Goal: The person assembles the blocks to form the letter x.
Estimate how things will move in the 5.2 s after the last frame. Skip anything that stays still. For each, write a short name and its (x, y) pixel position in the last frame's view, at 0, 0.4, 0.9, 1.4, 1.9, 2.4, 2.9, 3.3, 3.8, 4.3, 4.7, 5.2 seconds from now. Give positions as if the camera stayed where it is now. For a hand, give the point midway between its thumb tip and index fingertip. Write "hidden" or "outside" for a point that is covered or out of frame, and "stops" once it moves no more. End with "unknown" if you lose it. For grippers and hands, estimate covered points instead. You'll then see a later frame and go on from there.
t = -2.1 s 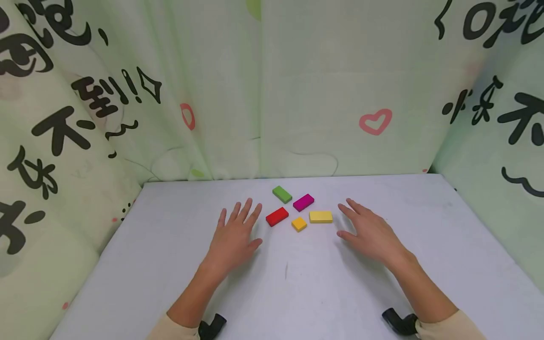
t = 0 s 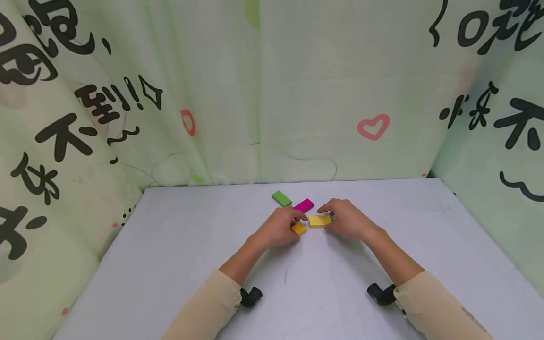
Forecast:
small orange-yellow square block: (298, 229) (299, 228) (298, 229) (297, 233) (297, 248) (298, 255) stops
long yellow block: (320, 222) (320, 222) (320, 222) (319, 222) (320, 222) (320, 222) (321, 223) (322, 225) (323, 229) (324, 231) (326, 234) (327, 241)
left hand: (310, 228) (310, 229) (309, 230) (308, 235) (308, 251) (310, 258) (310, 258) (310, 258) (302, 259) (302, 271) (301, 276) (300, 279)
right hand: (327, 219) (325, 219) (324, 220) (324, 219) (324, 220) (324, 220) (325, 221) (326, 224) (328, 227) (329, 229) (331, 233) (331, 239)

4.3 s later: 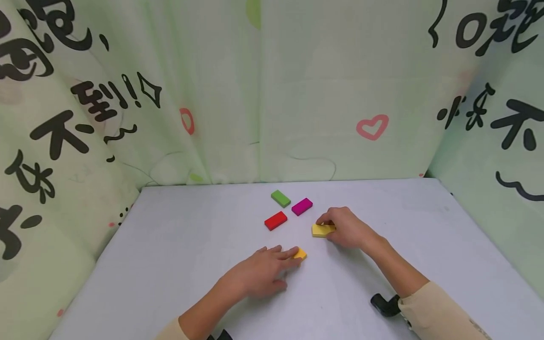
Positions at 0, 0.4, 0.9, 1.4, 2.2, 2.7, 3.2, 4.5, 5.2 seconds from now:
long yellow block: (323, 230) (326, 233) (326, 240) (325, 248) (322, 259) (322, 261) (321, 263) (315, 269) (313, 269)
right hand: (328, 228) (330, 232) (331, 238) (329, 247) (327, 260) (327, 258) (330, 261) (321, 270) (318, 270)

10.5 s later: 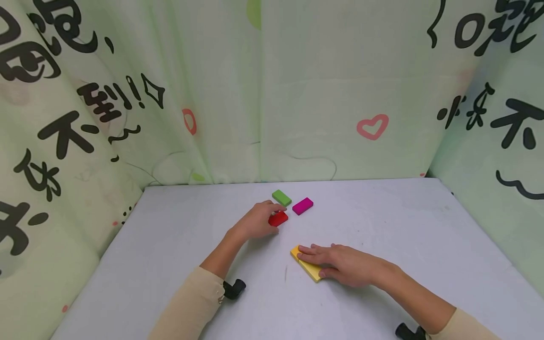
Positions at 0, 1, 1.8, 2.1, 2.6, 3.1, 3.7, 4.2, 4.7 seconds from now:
red block: (277, 219) (278, 220) (275, 223) (274, 226) (274, 234) (277, 244) (278, 255) (279, 263) (281, 263)
left hand: (290, 219) (288, 220) (287, 224) (285, 227) (285, 235) (288, 245) (288, 257) (290, 263) (292, 265)

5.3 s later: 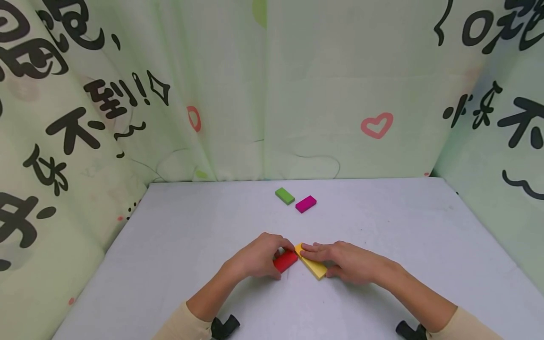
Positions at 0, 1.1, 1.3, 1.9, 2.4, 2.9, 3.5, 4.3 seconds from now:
right hand: (320, 261) (319, 262) (319, 262) (320, 262) (320, 263) (321, 262) (324, 254) (324, 241)

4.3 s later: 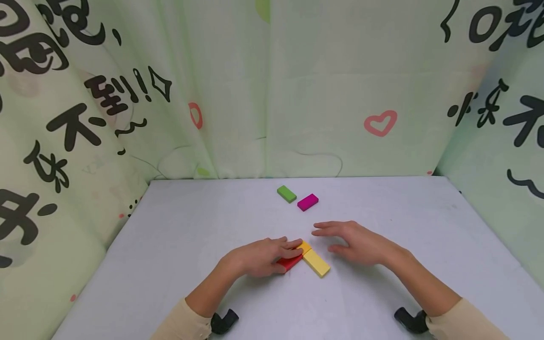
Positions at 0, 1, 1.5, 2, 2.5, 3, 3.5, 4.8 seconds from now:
right hand: (327, 240) (323, 212) (319, 205) (316, 200) (312, 200) (311, 202) (311, 202) (318, 205)

